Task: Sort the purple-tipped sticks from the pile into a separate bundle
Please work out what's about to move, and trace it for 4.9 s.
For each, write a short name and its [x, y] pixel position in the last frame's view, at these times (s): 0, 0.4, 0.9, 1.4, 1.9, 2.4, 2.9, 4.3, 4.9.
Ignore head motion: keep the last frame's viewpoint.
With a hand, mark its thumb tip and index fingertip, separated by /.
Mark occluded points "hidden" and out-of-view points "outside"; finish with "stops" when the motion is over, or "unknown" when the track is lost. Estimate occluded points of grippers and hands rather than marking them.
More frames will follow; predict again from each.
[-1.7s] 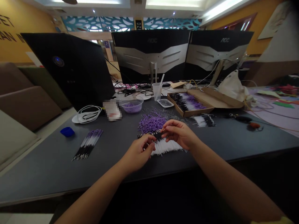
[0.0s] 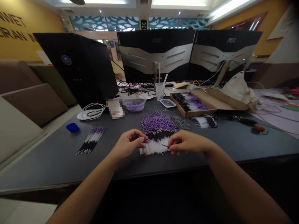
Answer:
purple-tipped pen refill: [157, 142] [129, 134] [87, 134] [91, 133] hidden hidden hidden hidden hidden
left hand: [146, 137]/[143, 137] [129, 123]/[126, 121] [96, 126]/[96, 126] [101, 123]/[100, 123] [144, 144]/[137, 147] [140, 143]/[137, 148] [139, 145]/[136, 149] [143, 138]/[147, 138] [144, 139]/[146, 141]
right hand: [170, 149]/[169, 151] [163, 148]/[164, 151] [166, 140]/[167, 144] [176, 125]/[177, 128] [181, 123]/[181, 124] [183, 128]/[183, 128] [178, 132]/[179, 134] [172, 131]/[168, 130] [169, 126]/[168, 126]

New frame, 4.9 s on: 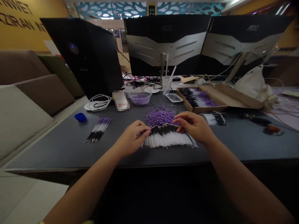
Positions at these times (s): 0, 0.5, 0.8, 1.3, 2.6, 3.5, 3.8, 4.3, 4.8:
purple-tipped pen refill: [146, 134] [157, 138] [157, 139] [157, 139] [157, 140] [154, 137] [155, 139] [153, 136] [160, 138]
left hand: [150, 132]/[152, 133] [158, 143]/[160, 145] [157, 144]/[158, 146] [157, 145]/[157, 149] [159, 144]/[154, 152] [152, 138]/[156, 134] [153, 140]/[156, 136] [152, 139]/[157, 134] [159, 145]/[166, 138]
right hand: [176, 120]/[174, 119] [170, 128]/[169, 129] [168, 128]/[167, 129] [169, 129]/[169, 130] [162, 135]/[159, 137] [200, 118]/[198, 119] [199, 118]/[198, 119] [198, 118]/[195, 117] [176, 124]/[179, 123]

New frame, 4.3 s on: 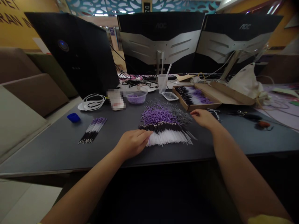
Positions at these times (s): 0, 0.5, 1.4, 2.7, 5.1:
purple-tipped pen refill: [149, 135] [155, 137] [155, 127] [156, 129] [96, 126]
left hand: [147, 137]/[152, 133] [154, 144]/[161, 136] [151, 133]/[156, 128] [152, 135]/[157, 128] [104, 116]/[103, 116]
right hand: [193, 116]/[191, 115] [171, 122]/[174, 121] [171, 114]/[172, 113] [166, 122]/[165, 120] [171, 118]/[171, 121]

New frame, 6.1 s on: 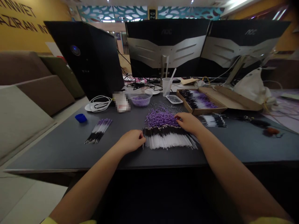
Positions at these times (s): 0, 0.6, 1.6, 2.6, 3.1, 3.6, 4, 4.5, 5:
purple-tipped pen refill: [143, 138] [144, 138] [140, 135] [155, 137] [156, 137] [158, 139] [157, 139] [157, 139] [159, 144]
left hand: [144, 138]/[142, 142] [143, 139]/[141, 143] [142, 133]/[141, 134] [156, 141]/[158, 141] [156, 144]/[158, 143] [156, 145]/[159, 143] [156, 143]/[158, 143] [156, 143]/[158, 142] [155, 145]/[155, 146]
right hand: [178, 120]/[174, 118] [180, 119]/[179, 119] [181, 118]/[177, 116] [169, 130]/[165, 133] [168, 133]/[163, 135] [167, 136]/[162, 138] [169, 134]/[163, 136] [168, 135]/[163, 137] [166, 143]/[170, 152]

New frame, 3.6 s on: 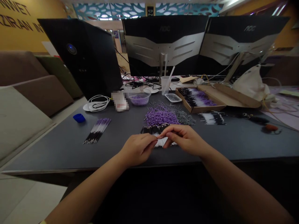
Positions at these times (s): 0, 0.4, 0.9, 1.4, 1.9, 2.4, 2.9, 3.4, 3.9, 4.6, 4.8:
purple-tipped pen refill: [156, 138] [156, 137] [156, 138] [157, 142] [157, 140] [151, 131] [149, 133] [149, 134] [149, 135] [148, 139] [152, 133]
left hand: [155, 143]/[158, 141] [154, 142]/[157, 142] [154, 142]/[157, 141] [154, 144]/[154, 145] [151, 142]/[154, 141] [145, 133]/[150, 130] [149, 137]/[151, 133] [150, 138]/[152, 134] [150, 139]/[152, 136] [150, 139]/[154, 135] [151, 138]/[157, 130]
right hand: [165, 134]/[160, 137] [167, 132]/[162, 135] [166, 134]/[161, 136] [165, 142]/[169, 150] [162, 138]/[162, 147] [190, 125]/[186, 124] [189, 122]/[187, 122] [191, 118]/[188, 116] [190, 117]/[189, 117] [188, 115]/[189, 113] [181, 115]/[183, 114]

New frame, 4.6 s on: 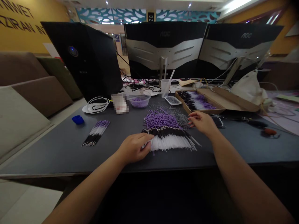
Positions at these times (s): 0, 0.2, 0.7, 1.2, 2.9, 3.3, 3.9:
purple-tipped pen refill: [148, 142] [152, 137] [159, 135] [158, 136] [92, 114] hidden hidden
left hand: [150, 143]/[154, 138] [151, 141]/[158, 133] [153, 143]/[160, 136] [153, 143]/[159, 135] [101, 115]/[101, 112] unknown
right hand: [189, 118]/[189, 117] [181, 118]/[183, 117] [172, 125]/[173, 125] [174, 126]/[174, 126] [165, 139]/[165, 142] [165, 139]/[165, 143] [193, 121]/[192, 121]

